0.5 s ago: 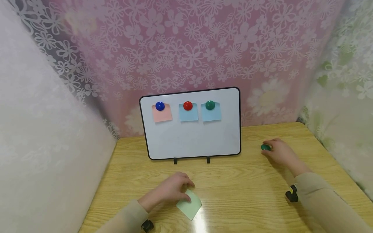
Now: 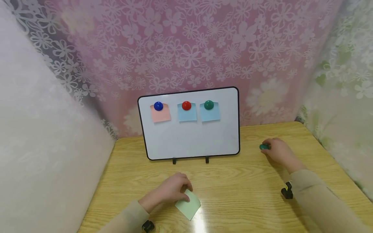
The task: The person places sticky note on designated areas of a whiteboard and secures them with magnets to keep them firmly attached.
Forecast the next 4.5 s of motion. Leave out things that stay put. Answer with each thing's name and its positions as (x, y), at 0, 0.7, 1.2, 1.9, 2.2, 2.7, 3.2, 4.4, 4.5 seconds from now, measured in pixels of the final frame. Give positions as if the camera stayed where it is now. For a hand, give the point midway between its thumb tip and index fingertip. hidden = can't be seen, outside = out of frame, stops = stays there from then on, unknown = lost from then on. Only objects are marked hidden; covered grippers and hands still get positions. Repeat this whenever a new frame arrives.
light green sticky note: (188, 205) (189, 204) (189, 204) (189, 205) (189, 205) (188, 205) (188, 205) (187, 186) (187, 186)
left hand: (195, 195) (194, 195) (193, 196) (193, 197) (193, 196) (193, 195) (193, 194) (190, 176) (189, 175)

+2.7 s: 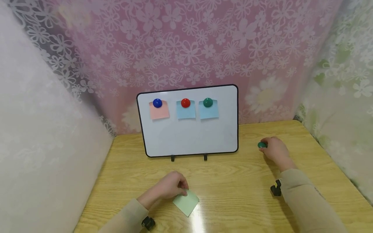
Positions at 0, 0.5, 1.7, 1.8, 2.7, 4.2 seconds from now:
light green sticky note: (186, 202) (186, 202) (185, 184) (185, 183) (181, 174) (185, 163)
round green magnet: (262, 145) (263, 145) (265, 142) (264, 142) (260, 137) (245, 136)
left hand: (191, 192) (191, 191) (188, 174) (188, 172) (182, 164) (185, 156)
right hand: (264, 145) (264, 145) (266, 141) (266, 140) (262, 136) (247, 136)

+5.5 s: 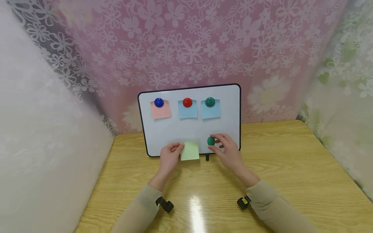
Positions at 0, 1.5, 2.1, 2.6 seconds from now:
light green sticky note: (189, 151) (197, 141) stops
round green magnet: (211, 141) (197, 134) stops
left hand: (188, 144) (195, 134) stops
right hand: (213, 142) (200, 134) stops

